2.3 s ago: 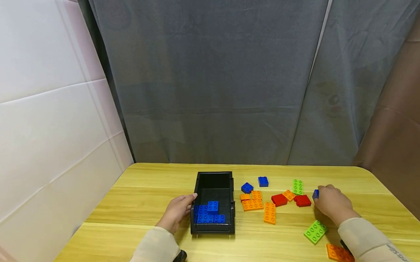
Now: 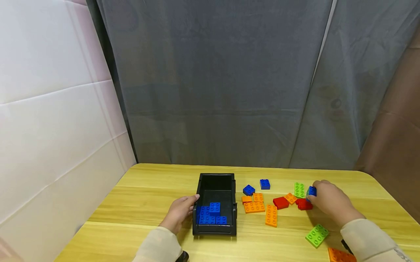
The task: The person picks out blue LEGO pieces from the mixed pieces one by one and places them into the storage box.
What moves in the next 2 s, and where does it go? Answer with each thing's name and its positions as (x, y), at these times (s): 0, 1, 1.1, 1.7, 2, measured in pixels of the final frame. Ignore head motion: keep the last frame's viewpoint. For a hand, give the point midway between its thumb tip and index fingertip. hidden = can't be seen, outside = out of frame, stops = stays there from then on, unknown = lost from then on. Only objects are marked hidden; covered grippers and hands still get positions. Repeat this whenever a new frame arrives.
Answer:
blue square LEGO brick: (312, 192) (295, 189) (293, 189) (284, 189) hidden
right hand: (301, 193) (283, 188) (281, 188) (271, 188) unknown

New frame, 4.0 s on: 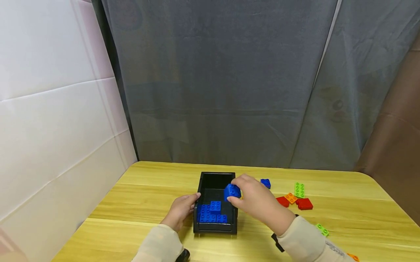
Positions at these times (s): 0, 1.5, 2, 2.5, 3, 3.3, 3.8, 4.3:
blue square LEGO brick: (232, 193) (225, 199) (224, 201) (223, 202) (222, 203) (222, 203) hidden hidden
right hand: (221, 191) (214, 199) (214, 201) (213, 202) (212, 202) (213, 203) (213, 206) (214, 207)

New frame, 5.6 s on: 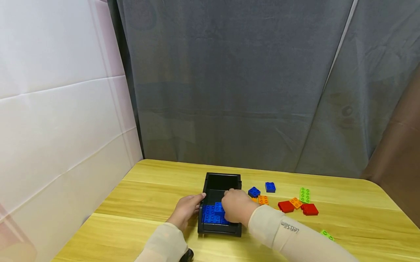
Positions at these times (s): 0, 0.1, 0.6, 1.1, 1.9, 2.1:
right hand: (218, 210) (217, 210) (218, 210) (218, 199) (225, 180) (228, 177)

